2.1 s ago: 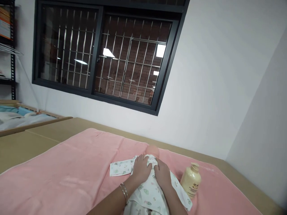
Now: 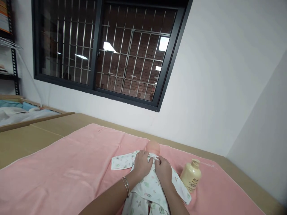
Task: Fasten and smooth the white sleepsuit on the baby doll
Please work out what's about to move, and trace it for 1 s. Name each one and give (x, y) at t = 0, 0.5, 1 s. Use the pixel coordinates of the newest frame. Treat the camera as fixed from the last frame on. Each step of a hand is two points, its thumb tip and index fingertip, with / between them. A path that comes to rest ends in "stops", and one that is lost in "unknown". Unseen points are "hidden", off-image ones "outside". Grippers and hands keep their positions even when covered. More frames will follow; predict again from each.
right hand: (159, 159)/(156, 160) (159, 159)/(156, 155) (159, 159)/(156, 154)

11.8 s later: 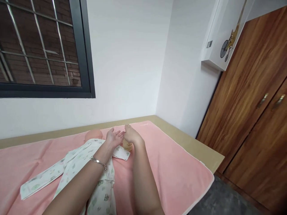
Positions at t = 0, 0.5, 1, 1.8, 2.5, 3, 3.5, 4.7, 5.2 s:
white patterned baby sleepsuit: (87, 170) (87, 170) (87, 170) (87, 170) (87, 170) (87, 170) (87, 170) (89, 168) (93, 167)
left hand: (114, 128)/(120, 129) (104, 138)/(114, 142) (31, 141)/(64, 140) outside/(38, 128) (16, 157)/(41, 131) outside/(34, 144) (49, 138)/(67, 129) (77, 146)/(85, 142) (82, 146)/(88, 141)
right hand: (126, 134)/(124, 126) (124, 133)/(125, 127) (67, 149)/(75, 127) outside (17, 198)/(46, 151) outside (45, 170)/(46, 144) (87, 145)/(89, 140) (88, 143)/(90, 139)

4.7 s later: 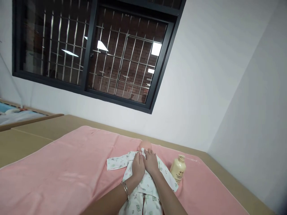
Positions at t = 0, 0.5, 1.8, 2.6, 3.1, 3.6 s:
right hand: (143, 155)/(144, 151) (144, 153)/(144, 149) (149, 154)/(150, 158) stops

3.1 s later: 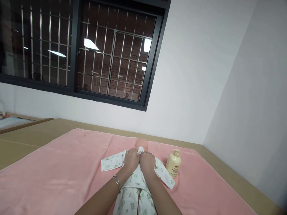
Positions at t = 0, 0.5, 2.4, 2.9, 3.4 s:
left hand: (139, 152)/(138, 152) (139, 152)/(139, 152) (136, 151)/(133, 143) stops

